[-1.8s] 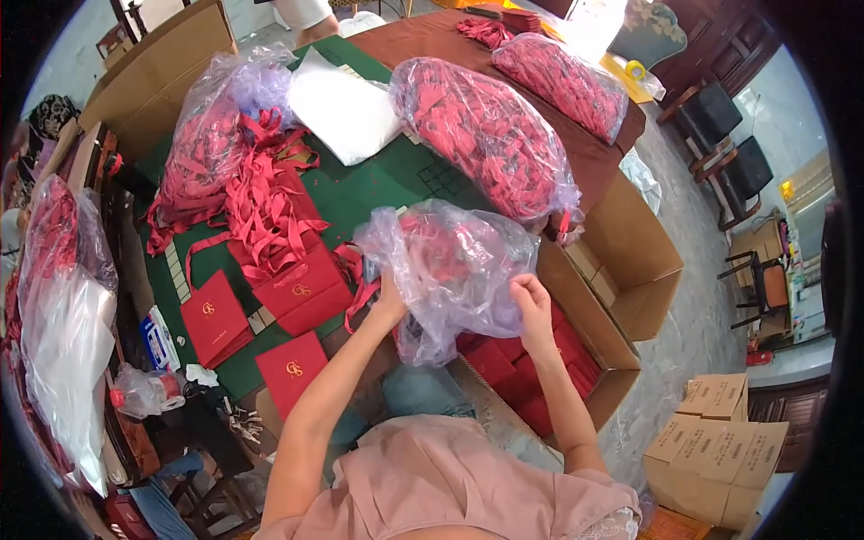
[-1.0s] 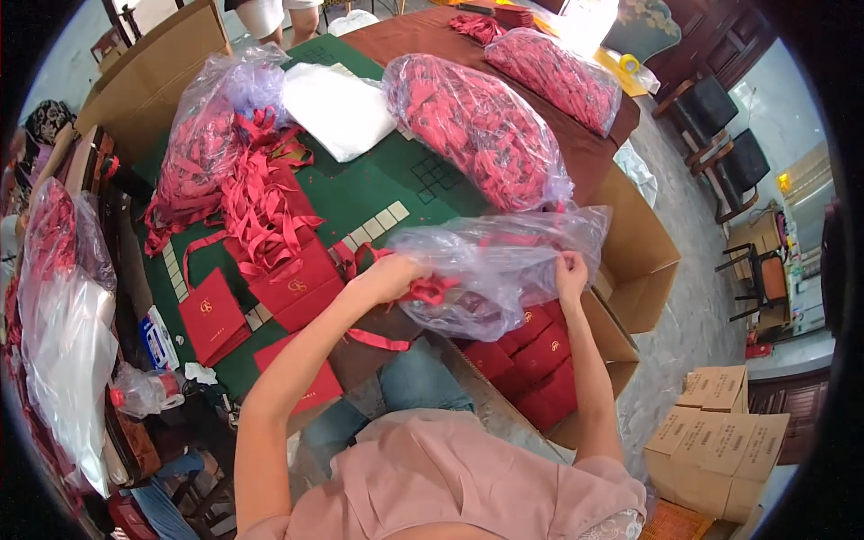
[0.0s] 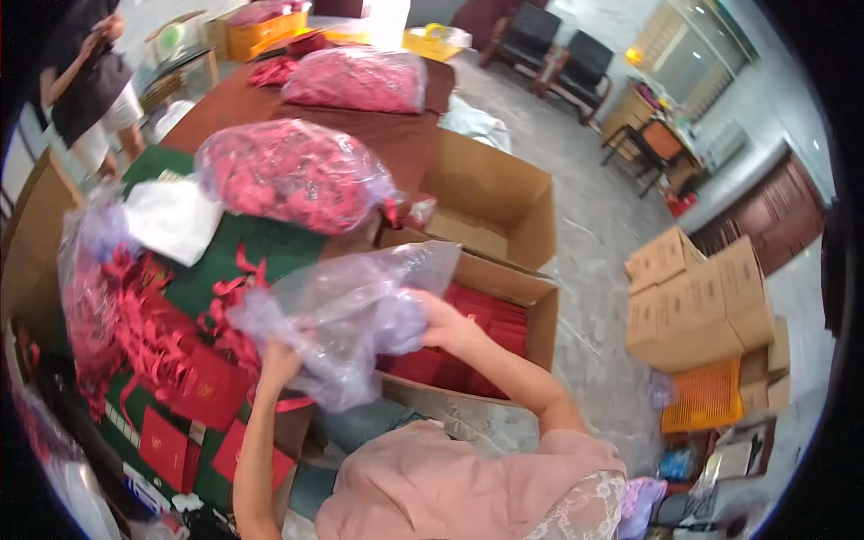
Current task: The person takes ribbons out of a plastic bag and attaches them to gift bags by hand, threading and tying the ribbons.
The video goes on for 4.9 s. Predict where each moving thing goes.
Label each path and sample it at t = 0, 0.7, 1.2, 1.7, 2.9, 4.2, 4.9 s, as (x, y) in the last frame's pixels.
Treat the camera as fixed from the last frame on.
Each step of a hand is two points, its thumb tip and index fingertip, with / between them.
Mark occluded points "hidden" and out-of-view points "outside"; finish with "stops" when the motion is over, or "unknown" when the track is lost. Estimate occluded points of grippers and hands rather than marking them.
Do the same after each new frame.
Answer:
clear plastic bag: (348, 317) (303, 362) (333, 324) (375, 293) outside (333, 536) outside
left hand: (310, 335)/(308, 327) (314, 356)/(309, 338) (298, 356)/(309, 344) (244, 323)/(237, 305) outside (338, 518)/(342, 528) (315, 530)/(310, 529)
right hand: (402, 296)/(386, 298) (330, 358)/(316, 369) (409, 253)/(392, 261) (454, 266)/(438, 269) (277, 507)/(258, 503) (340, 432)/(336, 433) (280, 367)/(277, 361)

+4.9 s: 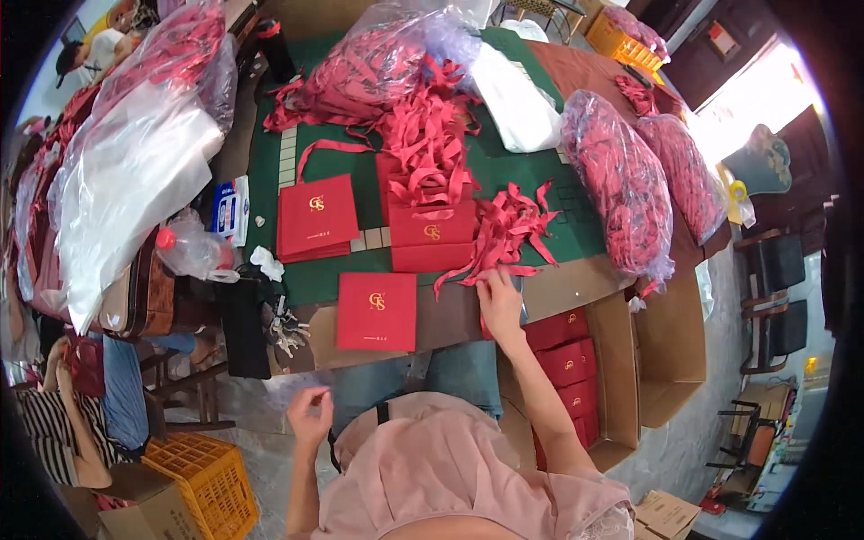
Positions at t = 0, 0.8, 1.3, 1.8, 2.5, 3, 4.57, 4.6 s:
bunch of red ribbons: (510, 227) (517, 205) stops
red gift bag with gold logo: (377, 312) (387, 316) (393, 318) (410, 325) (412, 331) (420, 336) stops
red ribbon: hidden hidden (522, 293) (518, 279) (433, 313) (429, 303) (450, 327) (450, 326)
right hand: (481, 282)/(484, 276) (497, 243)/(507, 221) (427, 266)/(428, 236) (509, 274)/(521, 268) (430, 314)/(431, 307) (428, 312)/(434, 309) (456, 277)/(457, 283) (458, 277)/(458, 282)

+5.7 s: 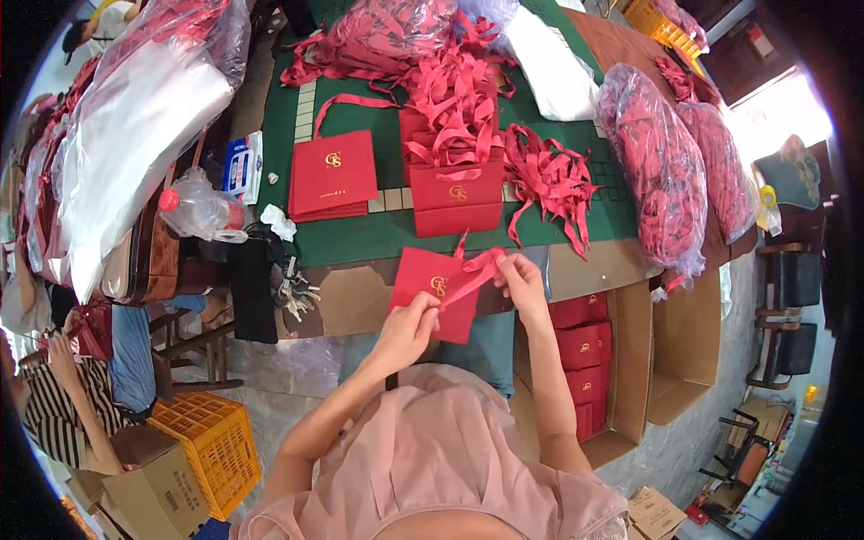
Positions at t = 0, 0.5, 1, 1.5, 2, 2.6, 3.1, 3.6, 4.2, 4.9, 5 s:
red gift bag with gold logo: (436, 294) (436, 294) (429, 304) (448, 299) (445, 307) (451, 314) (450, 309) (438, 304) stops
red ribbon: (475, 273) (478, 266) (486, 274) (478, 265) (487, 274) (455, 289) (460, 281) (446, 269) (450, 266) (452, 279) (451, 280)
left hand: (436, 312)/(435, 304) (431, 294)/(433, 286) (422, 282)/(421, 259) (420, 276)/(419, 269) (425, 277)/(425, 273) (444, 294)/(441, 288) (445, 281)/(447, 273) (435, 276)/(431, 267) (429, 261)/(420, 256) stops
right hand: (500, 257)/(500, 269) (443, 298)/(446, 288) (437, 283)/(442, 279) (433, 282)/(441, 282) (435, 284)/(442, 281) (453, 276)/(457, 277) (456, 265)/(458, 265) (443, 244)/(447, 247) (455, 250)/(460, 243) (449, 246)/(460, 241) (448, 248)/(458, 244)

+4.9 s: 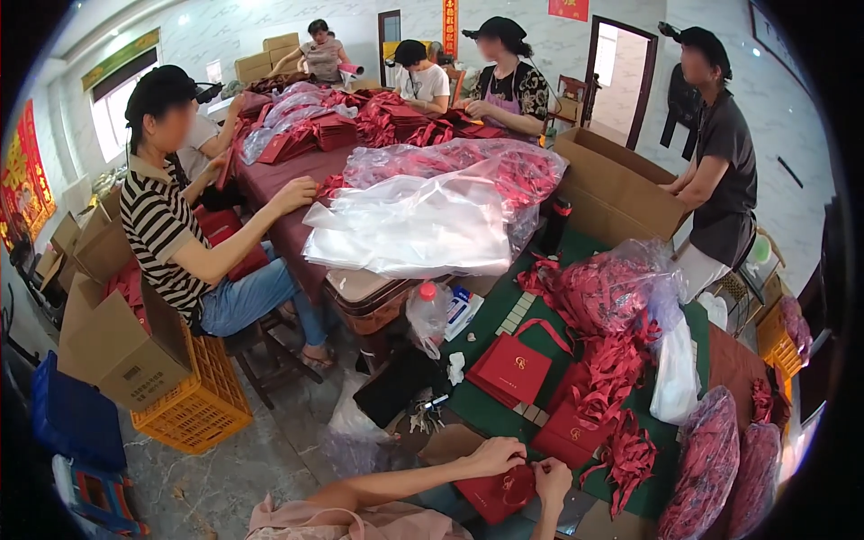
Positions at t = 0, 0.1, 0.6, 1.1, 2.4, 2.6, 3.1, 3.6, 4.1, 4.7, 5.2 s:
red gift bag with gold logo: (497, 490) (497, 490) (504, 487) (511, 495) (530, 487) (525, 488) (505, 464) (506, 481) (505, 487) (510, 495) (504, 496)
red ribbon: (521, 485) (520, 484) (524, 486) (523, 497) (556, 487) (570, 484) (550, 442) (534, 447) (532, 446) (537, 450) (535, 458)
red ribbon: hidden hidden hidden (597, 466) (597, 466) (597, 466) (592, 468) (585, 469) (573, 474) stops
left hand: (521, 462)/(520, 456) (521, 461)/(519, 456) (525, 461)/(522, 456) (531, 468)/(530, 463) (510, 495)/(519, 480) (503, 495)/(513, 480) (471, 478)/(506, 466) (503, 487)/(523, 468) (505, 483)/(522, 464) (515, 483)/(524, 477) (511, 490)/(523, 483)
right hand: (535, 463)/(543, 465) (535, 464)/(541, 466) (546, 469)/(547, 464) (537, 473)/(540, 470) (589, 472)/(580, 478) (602, 471)/(592, 479) (583, 485)/(585, 486) (555, 498)/(561, 493) (528, 495)/(531, 487) (529, 488)/(533, 487) (527, 488)/(539, 486)

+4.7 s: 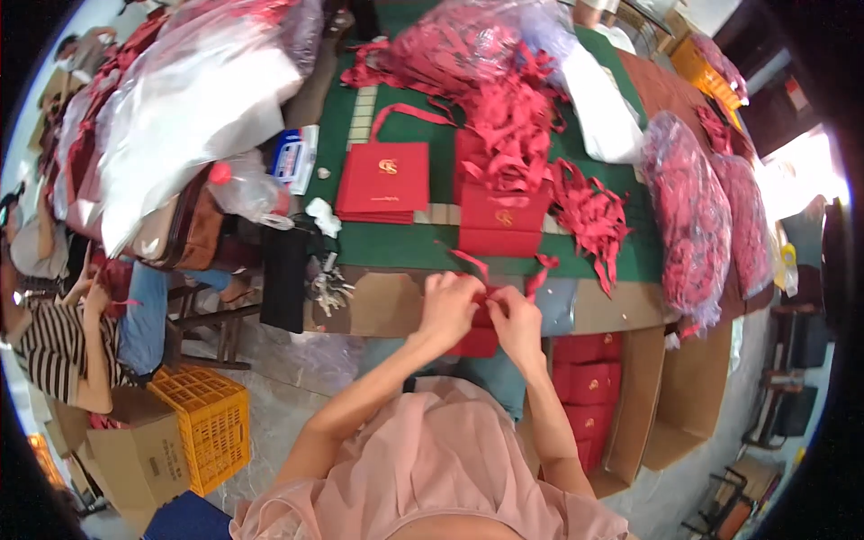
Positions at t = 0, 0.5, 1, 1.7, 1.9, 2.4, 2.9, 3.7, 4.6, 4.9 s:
red gift bag with gold logo: (474, 324) (468, 328) (459, 315) (466, 313) (465, 303) (462, 301) (462, 301) (456, 304) (468, 313) (467, 320)
red ribbon: (470, 259) (473, 270) (494, 267) (494, 269) (489, 254) (496, 260) (496, 260) (499, 261) (500, 262) (505, 267)
red ribbon: (539, 277) (533, 276) (536, 270) (514, 295) (512, 313) (506, 296) (498, 289) (510, 279) (509, 279) (465, 281)
left hand: (474, 304)/(478, 293) (475, 313)/(482, 300) (481, 312)/(488, 307) (475, 293)/(471, 283) (472, 275)/(469, 263) (474, 327)/(474, 316) (450, 307)/(462, 295) (445, 282)/(447, 257) (448, 286)/(448, 278) (458, 299)/(455, 289)
right hand: (492, 302)/(496, 299) (489, 303)/(502, 295) (493, 299)/(494, 299) (512, 311)/(517, 298) (509, 311)/(506, 313) (523, 286)/(516, 282) (493, 304)/(498, 292) (465, 287)/(472, 287) (463, 290)/(468, 287) (473, 290)/(474, 287)

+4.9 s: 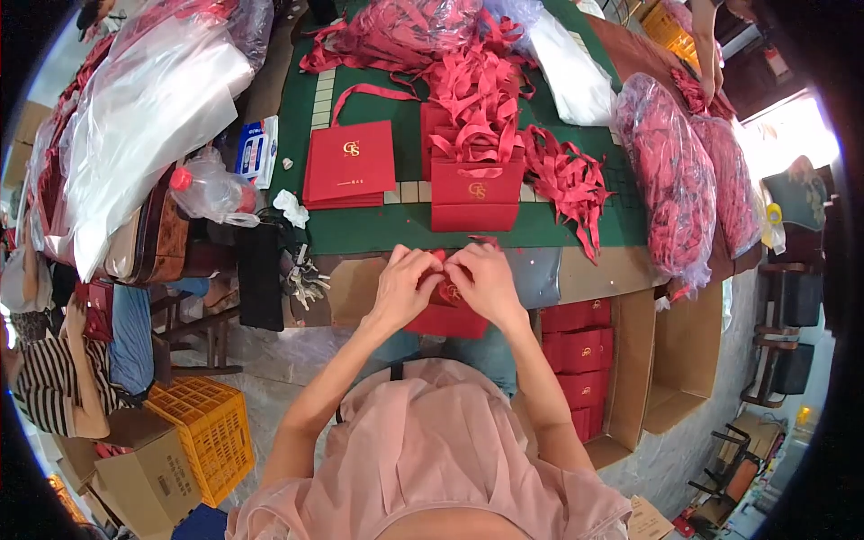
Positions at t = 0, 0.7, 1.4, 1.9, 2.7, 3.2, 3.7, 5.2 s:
red gift bag with gold logo: (450, 300) (446, 308) (447, 312) (454, 311) (478, 304) (397, 225) (371, 80) (383, 111)
red ribbon: (483, 242) hidden hidden hidden (506, 247) (381, 155) hidden hidden
red ribbon: (443, 259) (460, 291) (474, 293) (474, 306) (513, 256) (428, 160) (370, 48) (388, 82)
stack of flat red gift bags: (350, 163) (350, 163) (350, 163) (350, 163) (350, 163) (350, 163) (350, 163) (350, 190)
left hand: (438, 278)/(434, 268) (435, 279)/(432, 274) (445, 257)/(437, 251) (464, 261)/(459, 258) (470, 319)/(454, 279) (369, 237)/(357, 200) (354, 92)/(347, 74) (327, 189)/(308, 181)
right hand: (453, 267)/(454, 264) (458, 237)/(460, 239) (476, 254)/(487, 259) (475, 255)/(472, 258) (528, 215)/(524, 222) (502, 246)/(500, 243) (482, 270)/(485, 262) (383, 206)/(396, 198)

